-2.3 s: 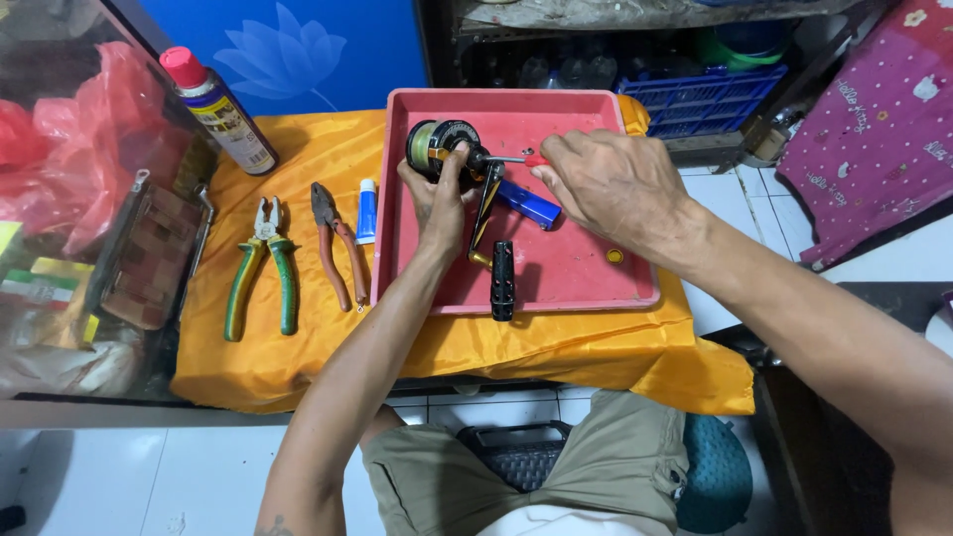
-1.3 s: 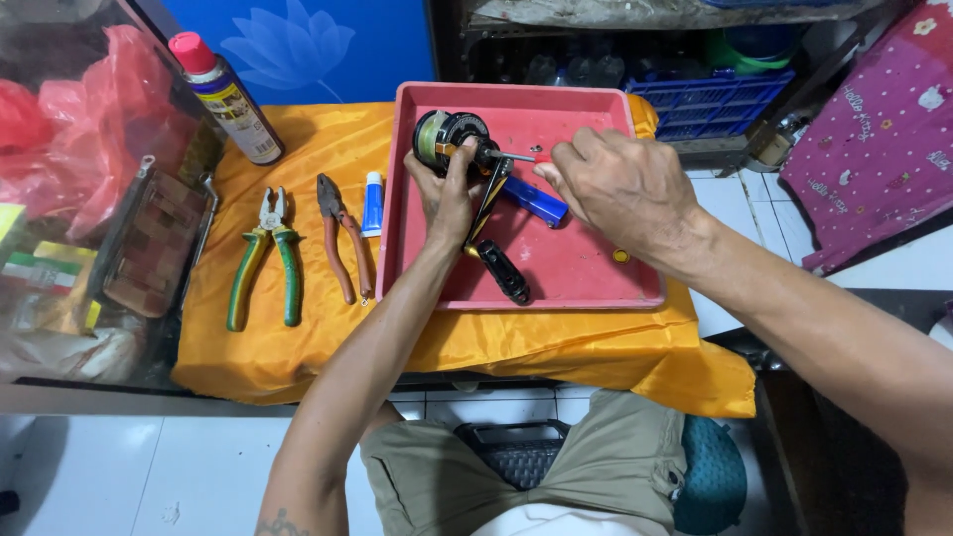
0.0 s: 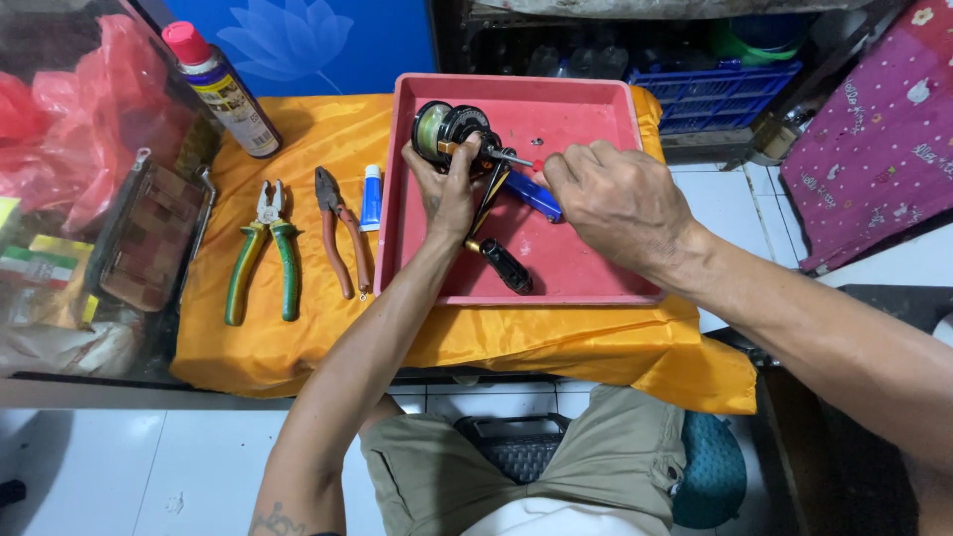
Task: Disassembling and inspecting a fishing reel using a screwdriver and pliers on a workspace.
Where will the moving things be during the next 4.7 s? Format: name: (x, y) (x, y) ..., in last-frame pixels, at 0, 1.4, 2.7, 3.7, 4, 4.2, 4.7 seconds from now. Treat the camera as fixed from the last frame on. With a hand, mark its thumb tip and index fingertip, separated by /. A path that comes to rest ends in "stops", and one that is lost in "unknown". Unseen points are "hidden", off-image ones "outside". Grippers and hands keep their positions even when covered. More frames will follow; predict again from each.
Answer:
red-handled screwdriver: (536, 167) (547, 158) (531, 157) (542, 135) (481, 140) (473, 137) (474, 156)
left hand: (477, 144)/(436, 142) (477, 148)/(430, 140) (470, 138)/(436, 137) (459, 137)/(464, 148) (461, 138)/(452, 141) stops
right hand: (553, 172)/(566, 176) (560, 171)/(594, 189) (568, 162)/(562, 169) (554, 146)/(572, 131) (492, 164)/(497, 142) (489, 154)/(490, 136) (485, 155)/(488, 143)

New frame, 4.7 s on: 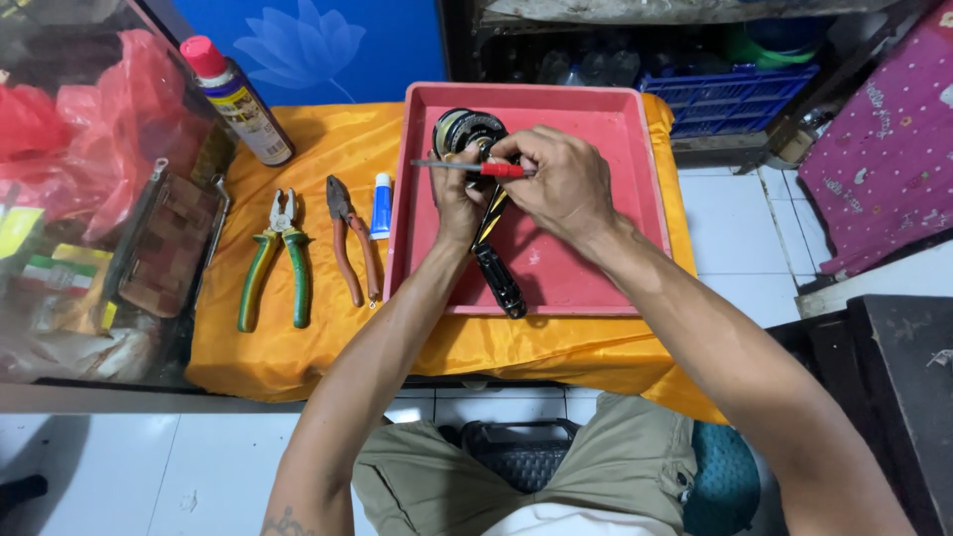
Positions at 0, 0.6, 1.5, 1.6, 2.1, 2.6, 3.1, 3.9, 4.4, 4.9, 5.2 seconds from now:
red-handled screwdriver: (481, 168) (484, 179) (481, 186) (482, 191) (485, 186) (483, 190) (486, 203) stops

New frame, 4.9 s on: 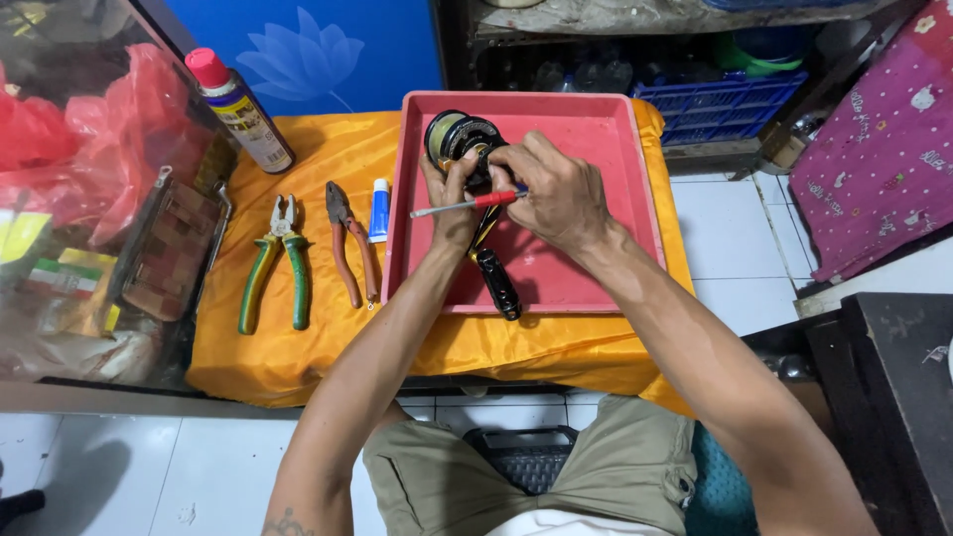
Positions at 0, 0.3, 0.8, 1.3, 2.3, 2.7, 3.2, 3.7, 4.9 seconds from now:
red-handled screwdriver: (475, 203) (474, 204) (475, 196) (473, 206) (474, 199) (484, 176) (550, 177) (544, 175) (539, 172)
left hand: (472, 159)/(453, 152) (469, 160)/(450, 153) (471, 156)/(451, 149) (472, 156)/(454, 150) (474, 155)/(454, 150) (477, 158)/(451, 159) (478, 155)/(446, 159) (461, 161)/(431, 165) (472, 163)/(438, 165)
right hand: (495, 166)/(495, 163) (495, 170)/(493, 161) (489, 164)/(497, 163) (493, 169)/(492, 163) (496, 164)/(497, 162) (497, 187)/(505, 158) (568, 196)/(569, 179) (564, 190)/(566, 181) (553, 186)/(569, 179)

